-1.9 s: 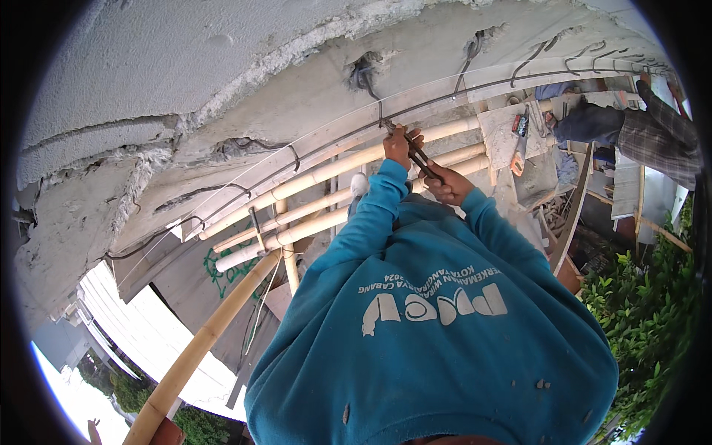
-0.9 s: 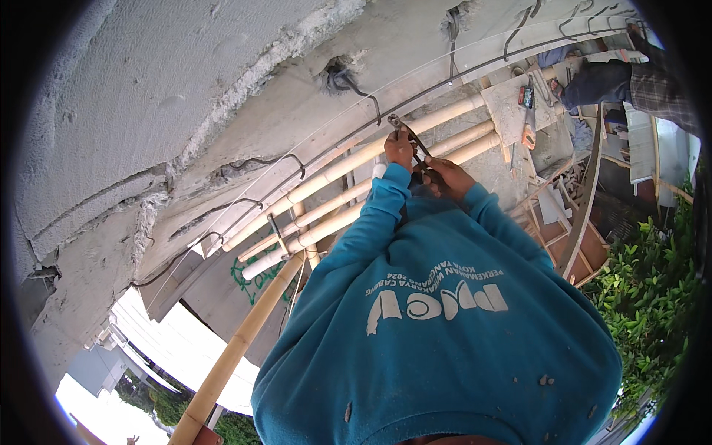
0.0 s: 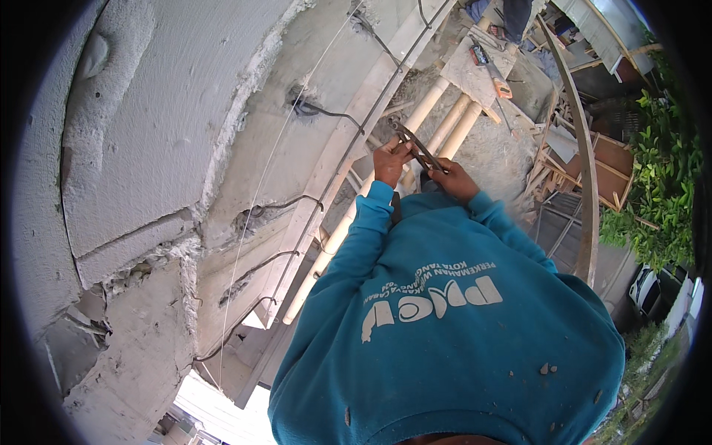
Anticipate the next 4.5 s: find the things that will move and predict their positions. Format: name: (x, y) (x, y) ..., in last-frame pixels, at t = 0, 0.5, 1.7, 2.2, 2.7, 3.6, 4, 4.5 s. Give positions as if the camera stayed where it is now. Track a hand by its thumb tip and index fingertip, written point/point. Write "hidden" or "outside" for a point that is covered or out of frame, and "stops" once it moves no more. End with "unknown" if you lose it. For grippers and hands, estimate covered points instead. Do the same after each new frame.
metal pincers: (417, 147) (418, 155) (409, 162) (412, 163) (411, 165) (407, 154) (414, 159) (411, 160)
left hand: (409, 143)/(408, 135) (399, 136)/(408, 134) (390, 129)/(401, 134) (398, 129)/(405, 132) (391, 135)/(401, 139) (404, 142)/(402, 139) (400, 143)/(403, 147) (394, 141)/(398, 148)
right hand: (430, 176)/(424, 166) (426, 179)/(427, 151) (424, 158)/(434, 144) (418, 161)/(422, 158) (420, 163)/(420, 163) (421, 175)/(416, 152) (425, 181)/(418, 156) (423, 183)/(413, 157)

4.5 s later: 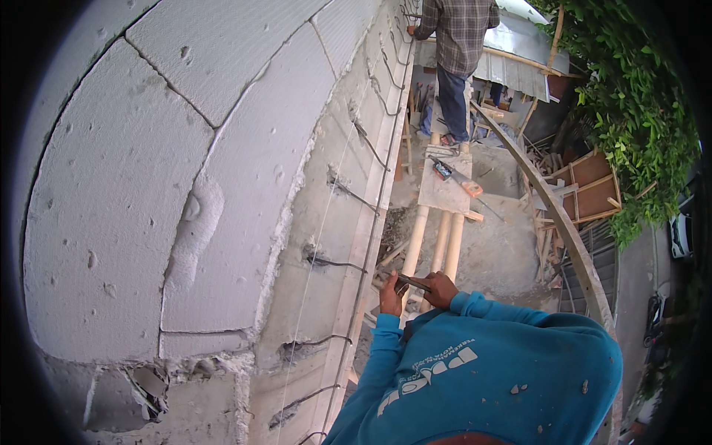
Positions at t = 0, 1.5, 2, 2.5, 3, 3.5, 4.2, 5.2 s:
metal pincers: (411, 281) (415, 283) (416, 268) (430, 260) (436, 230) (356, 229) (366, 258) (371, 245)
left hand: (392, 272)/(398, 276) (401, 274)/(406, 272) (373, 271)/(378, 271) (356, 276)/(360, 274) (372, 295)/(378, 292) (369, 323)/(374, 319) (383, 282)/(387, 281) (382, 254)/(383, 256)
right hand: (427, 295)/(411, 278) (437, 304)/(431, 300) (436, 296)/(431, 293) (444, 291)/(440, 288) (427, 245)/(431, 240) (357, 236)/(358, 234) (365, 256)/(379, 258) (396, 256)/(394, 258)

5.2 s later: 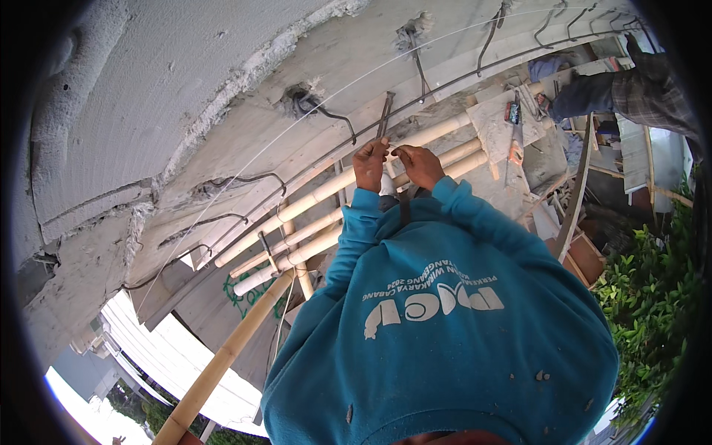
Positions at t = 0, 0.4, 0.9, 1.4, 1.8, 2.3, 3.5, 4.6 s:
thin tie wire: (390, 155) (387, 157) (399, 158) (425, 136) (414, 105) (422, 100) (423, 93) (418, 102)
left hand: (387, 140)/(387, 142) (377, 143)/(383, 141) (389, 149)/(392, 140) (426, 128)/(424, 124) (410, 113)/(410, 102) (416, 106)/(414, 94) (421, 103)/(418, 97) (413, 111)/(415, 108)
right hand: (398, 155)/(395, 151) (395, 158)/(388, 166) (408, 161)/(400, 173) (432, 144)/(426, 146) (415, 108)/(423, 103) (427, 105)/(433, 103) (448, 83)/(441, 84) (427, 91)/(421, 93)

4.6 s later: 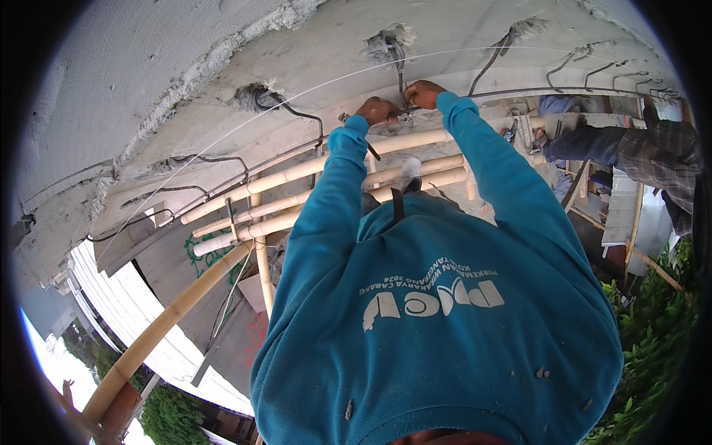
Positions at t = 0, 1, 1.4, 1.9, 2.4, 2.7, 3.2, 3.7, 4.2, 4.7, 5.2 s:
left hand: (393, 117)/(397, 115) (389, 106)/(392, 101) (394, 115)/(390, 106) (402, 119)/(397, 111) (404, 118)/(400, 109) (405, 115)/(401, 108) (404, 114)/(400, 107) (404, 120)/(400, 109) (399, 119)/(395, 110) (399, 116)/(400, 98) (409, 106)/(407, 101)
right hand: (414, 101)/(407, 101) (408, 105)/(400, 101) (406, 108)/(398, 104) (405, 106)/(405, 98) (406, 104)/(411, 107) (408, 103)/(415, 105) (398, 110)/(405, 110) (404, 123)/(405, 122) (412, 114)/(416, 112) (415, 109)/(414, 107) (416, 110)/(416, 105)

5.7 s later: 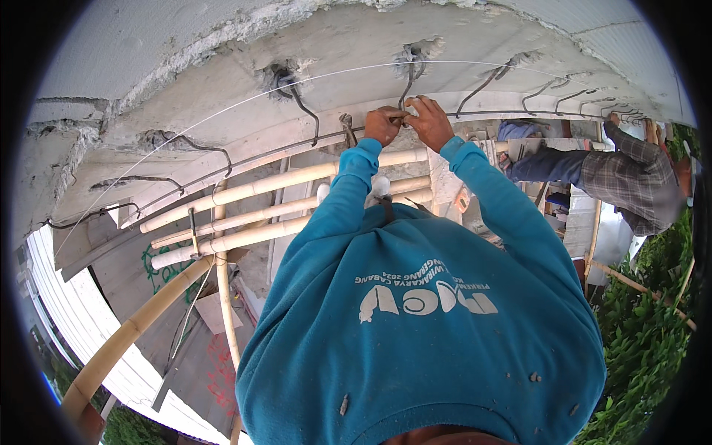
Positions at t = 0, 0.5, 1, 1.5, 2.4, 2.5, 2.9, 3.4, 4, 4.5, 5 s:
metal pincers: (350, 137) (350, 137) (350, 137) (350, 137) (350, 137) (350, 137) (352, 139) (346, 127) (368, 146) (450, 133) (441, 109)
left hand: (401, 121)/(404, 110) (405, 130)/(403, 105) (409, 127)/(404, 106) (403, 126)/(400, 106) (403, 128)/(399, 105) (401, 131)/(397, 110) (373, 181)/(372, 165) (344, 158)/(324, 141) (395, 175)/(399, 167) (404, 146)/(400, 149) (395, 110)/(402, 114)
right hand: (412, 122)/(410, 118) (409, 114)/(410, 111) (414, 110)/(415, 107) (416, 121)/(410, 116) (408, 115)/(414, 99) (400, 111)/(404, 97) (348, 142)/(360, 138) (351, 123)/(358, 123) (382, 159)/(382, 143) (450, 153)/(457, 164) (465, 118)/(468, 112)

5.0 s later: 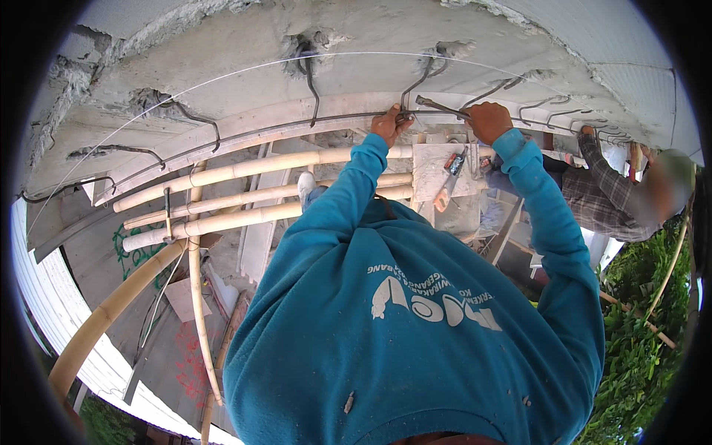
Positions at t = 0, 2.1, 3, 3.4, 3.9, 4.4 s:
metal pincers: (447, 109) (438, 110) (431, 105) (431, 114) (430, 108) (428, 105)
left hand: (397, 105)/(402, 110) (403, 109)/(407, 115) (409, 108)/(409, 110) (415, 109)/(417, 111) (411, 106)/(415, 115) (408, 103)/(413, 114)
right hand: (469, 121)/(471, 116) (447, 114)/(454, 117) (450, 98)/(463, 115) (461, 122)/(436, 98) (454, 107)/(464, 102) (459, 109)/(441, 92)

